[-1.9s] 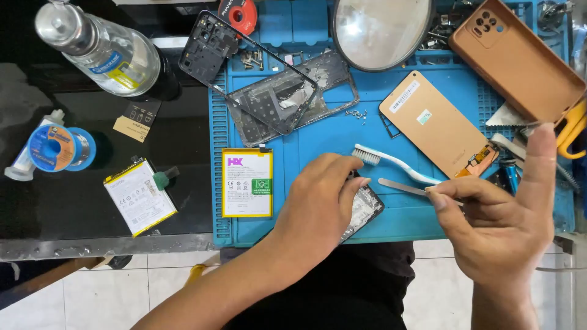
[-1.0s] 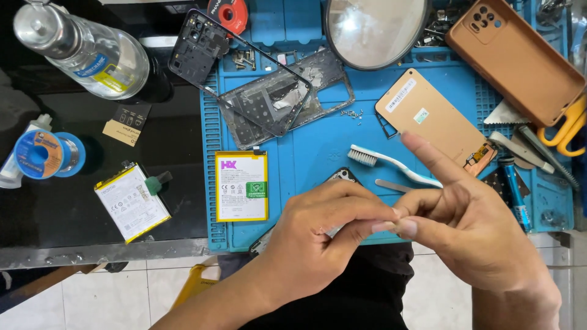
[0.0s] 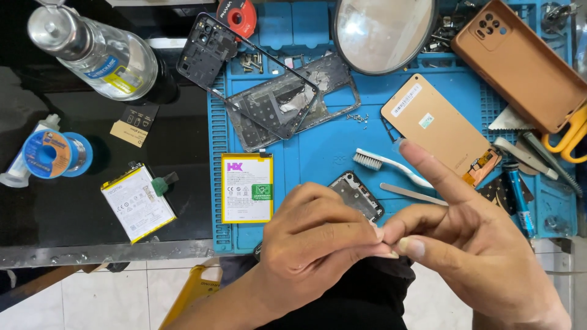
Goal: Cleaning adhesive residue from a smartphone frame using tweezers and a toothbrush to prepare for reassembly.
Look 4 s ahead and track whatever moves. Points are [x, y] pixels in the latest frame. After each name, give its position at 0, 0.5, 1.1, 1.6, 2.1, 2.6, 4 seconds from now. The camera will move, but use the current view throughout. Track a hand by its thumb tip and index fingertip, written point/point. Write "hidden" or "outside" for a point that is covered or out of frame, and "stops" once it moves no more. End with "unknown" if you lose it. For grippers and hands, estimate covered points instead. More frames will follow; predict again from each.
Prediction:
smartphone chassis with silver metal plate: [349, 196] [349, 196] [349, 196] [349, 196] [349, 196] [334, 221] [339, 240]
left hand: [388, 247]/[380, 234] [387, 283]/[383, 273] [388, 287]/[384, 281] [392, 291]/[389, 283] [400, 288]/[393, 262] [351, 268]/[336, 200] [326, 264]/[327, 233]
right hand: [406, 242]/[407, 149] [409, 301]/[544, 185] [409, 301]/[567, 225] [408, 297]/[547, 203] [411, 280]/[523, 185] [423, 223]/[500, 182] [434, 213]/[429, 205]

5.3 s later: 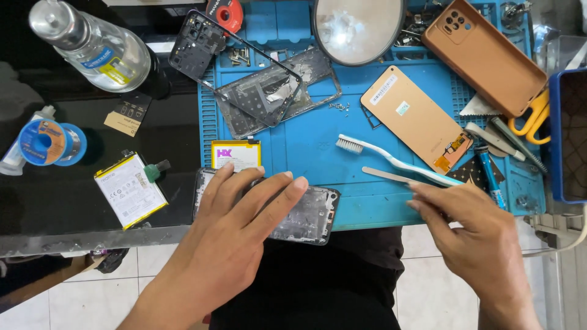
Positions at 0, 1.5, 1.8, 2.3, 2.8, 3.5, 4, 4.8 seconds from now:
smartphone chassis with silver metal plate: [273, 209] [291, 192] [306, 194] [297, 198] [263, 204] [269, 189] [265, 172] [276, 177]
white and teal toothbrush: [405, 166] [405, 166] [402, 164] [404, 166] [395, 173] [402, 185] [397, 204] [422, 137]
left hand: [249, 224]/[300, 186] [267, 199]/[342, 181] [289, 203]/[364, 186] [268, 201]/[339, 165] [273, 242]/[261, 160] [261, 177]/[295, 151] [255, 159]/[284, 130] [265, 157]/[301, 135]
right hand: [414, 205]/[413, 184] [449, 197]/[462, 188] [411, 168]/[415, 160] [377, 207]/[375, 188] [364, 205]/[354, 209] [389, 190]/[385, 199] [396, 225]/[391, 207] [404, 185]/[407, 170]

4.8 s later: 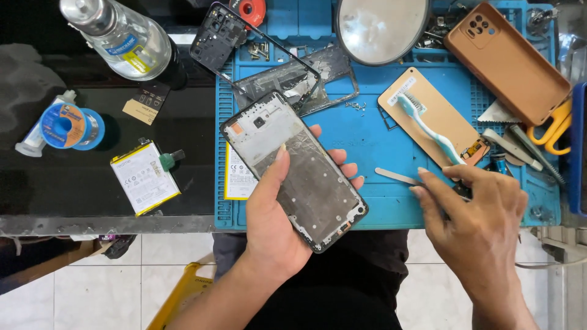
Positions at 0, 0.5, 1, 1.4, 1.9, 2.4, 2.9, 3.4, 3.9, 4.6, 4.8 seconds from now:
smartphone chassis with silver metal plate: [294, 171] [297, 171] [309, 171] [309, 169] [309, 169] [312, 163] [317, 164] [325, 168] stops
metal tweezers: [413, 182] [488, 197] [462, 209] [428, 235] [419, 234] [410, 236] [416, 242] [417, 243] [423, 246] [415, 249] [415, 249]
left hand: [283, 151]/[319, 132] [288, 151]/[315, 133] [334, 172]/[322, 137] [333, 168]/[322, 136] [334, 169]/[323, 137] [338, 163]/[343, 151] [330, 164]/[258, 118] [337, 163]/[264, 121] stops
right hand: [417, 188]/[422, 173] [478, 203]/[487, 197] [411, 210]/[461, 197] [381, 215]/[405, 224] [375, 216]/[401, 224] [373, 219]/[389, 223] [375, 223]/[393, 227] [380, 218]/[400, 228] [388, 225]/[407, 233] [383, 222]/[399, 235] [383, 223]/[401, 235]

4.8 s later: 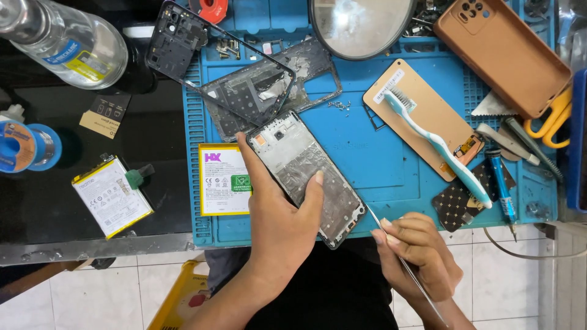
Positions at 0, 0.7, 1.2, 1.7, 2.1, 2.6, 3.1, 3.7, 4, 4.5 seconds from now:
smartphone chassis with silver metal plate: [305, 179] [304, 177] [305, 178] [306, 178] [306, 178] [307, 178] [307, 179] [314, 188] stops
left hand: [318, 172]/[236, 133] [315, 174]/[240, 131] [317, 173]/[238, 132] [317, 173]/[241, 131] [317, 173]/[242, 132] [319, 174]/[242, 132] [319, 174]/[244, 133] [324, 187]/[248, 138] stops
right hand: [372, 232]/[391, 245] [366, 227]/[385, 246] [373, 227]/[390, 249] [374, 225]/[390, 247] [372, 223]/[389, 247] [377, 224]/[395, 250] [369, 219]/[386, 244] [375, 232]/[394, 260] stops

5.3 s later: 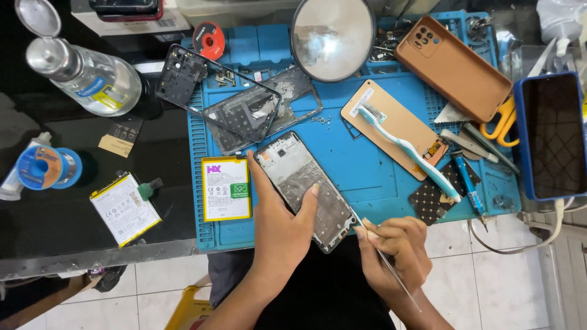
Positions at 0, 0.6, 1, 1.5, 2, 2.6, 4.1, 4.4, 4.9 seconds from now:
metal tweezers: [385, 260] [388, 260] [390, 260] [385, 249] [389, 256] [389, 252] [390, 255] [392, 256] [393, 250]
right hand: [359, 224]/[376, 251] [360, 224]/[376, 246] [363, 225]/[381, 248] [356, 213]/[369, 235] [359, 220]/[377, 243] [359, 220]/[375, 237] [362, 216]/[378, 241] [362, 218]/[376, 241] [363, 215]/[376, 234]

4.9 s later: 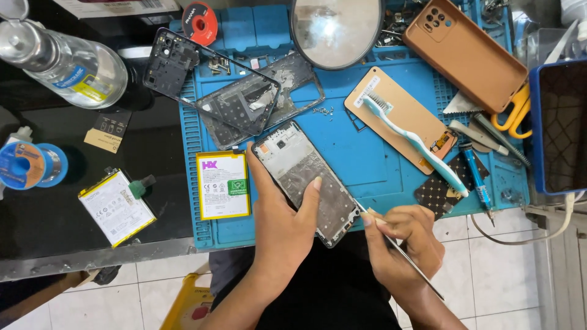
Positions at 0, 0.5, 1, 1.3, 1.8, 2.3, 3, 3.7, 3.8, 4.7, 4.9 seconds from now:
metal tweezers: [399, 249] [405, 248] [406, 250] [396, 237] [412, 247] [407, 251] [400, 253] [401, 259] [400, 256] [393, 247] [391, 240]
right hand: [367, 212]/[381, 232] [371, 220]/[381, 222] [373, 222]/[385, 223] [383, 215]/[362, 201] [376, 217]/[383, 214] [368, 226]/[378, 222] [364, 220]/[379, 231] [368, 221]/[380, 237] [367, 219]/[381, 235] [360, 212]/[373, 225] [357, 207]/[372, 219]

